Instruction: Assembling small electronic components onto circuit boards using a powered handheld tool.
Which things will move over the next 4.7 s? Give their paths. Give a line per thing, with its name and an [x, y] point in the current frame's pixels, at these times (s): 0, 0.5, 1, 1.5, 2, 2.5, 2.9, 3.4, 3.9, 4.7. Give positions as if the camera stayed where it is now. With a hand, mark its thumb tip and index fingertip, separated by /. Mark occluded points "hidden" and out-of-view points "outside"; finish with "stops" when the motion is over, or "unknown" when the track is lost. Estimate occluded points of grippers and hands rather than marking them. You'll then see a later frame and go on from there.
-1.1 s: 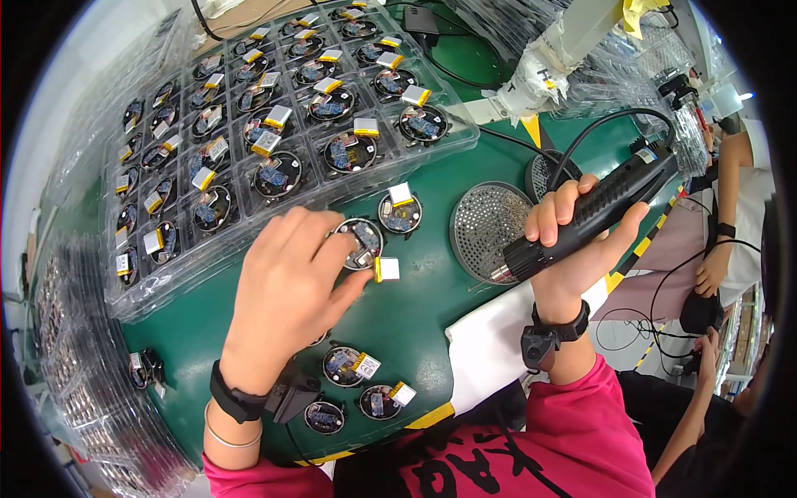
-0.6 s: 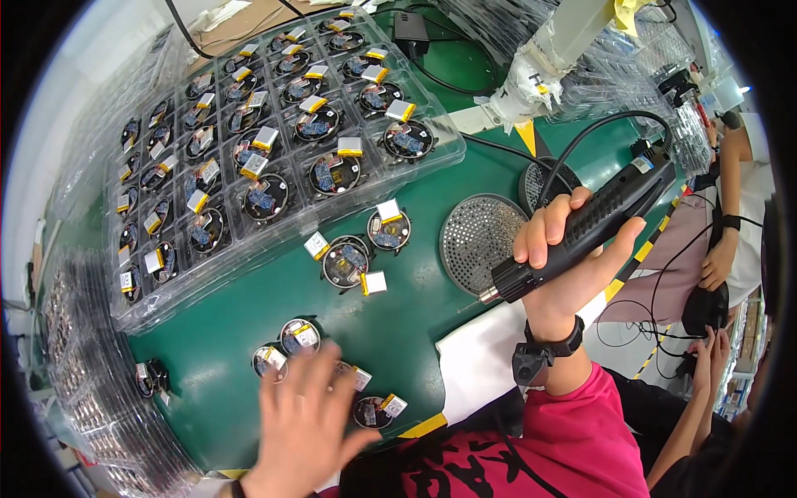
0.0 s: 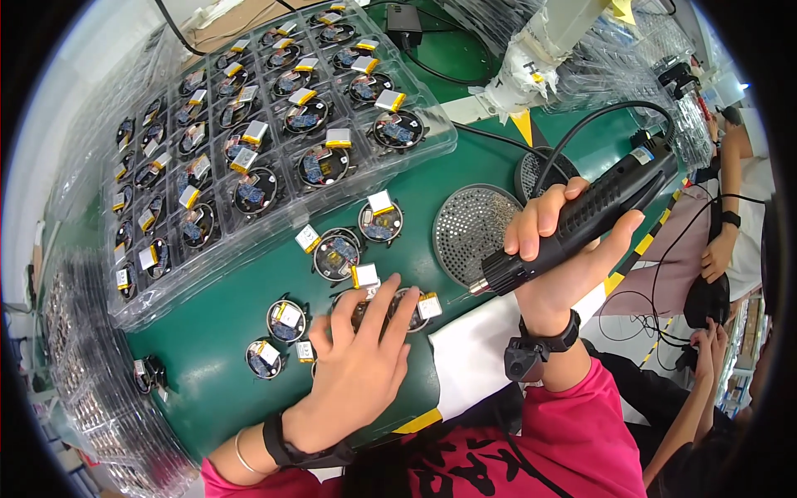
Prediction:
black electric screwdriver: [580, 220] [576, 235] [576, 233] [577, 237] [577, 238] [579, 240] [577, 235] [576, 241] [573, 237] [566, 237]
left hand: [396, 354]/[410, 299] [402, 322]/[409, 287] [407, 315]/[410, 296] [407, 311]/[407, 293] [407, 314]/[404, 295] [401, 305]/[408, 284] [402, 321]/[418, 291] [403, 321]/[421, 293] [405, 321]/[420, 295] [421, 323]/[424, 306]
right hand: [645, 217]/[568, 190] [652, 249]/[568, 195] [648, 266]/[548, 201] [629, 297]/[528, 211] [622, 326]/[533, 216] [624, 330]/[533, 217] [631, 293]/[527, 212] [639, 297]/[542, 211] [636, 300]/[537, 212] [649, 254]/[554, 197]

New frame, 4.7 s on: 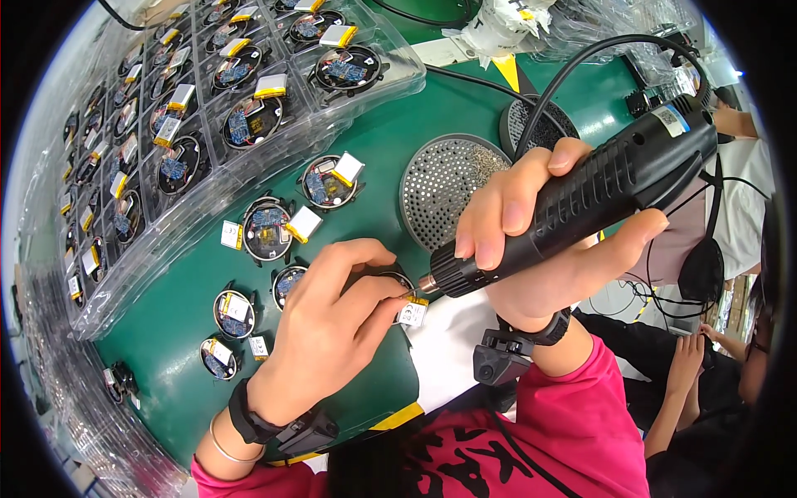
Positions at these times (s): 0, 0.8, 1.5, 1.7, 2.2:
left hand: [393, 306]/[394, 288] [377, 302]/[395, 273] stops
right hand: [674, 231]/[561, 150] [674, 273]/[542, 166] [668, 309]/[539, 167] [676, 281]/[547, 152] [673, 276]/[536, 156]

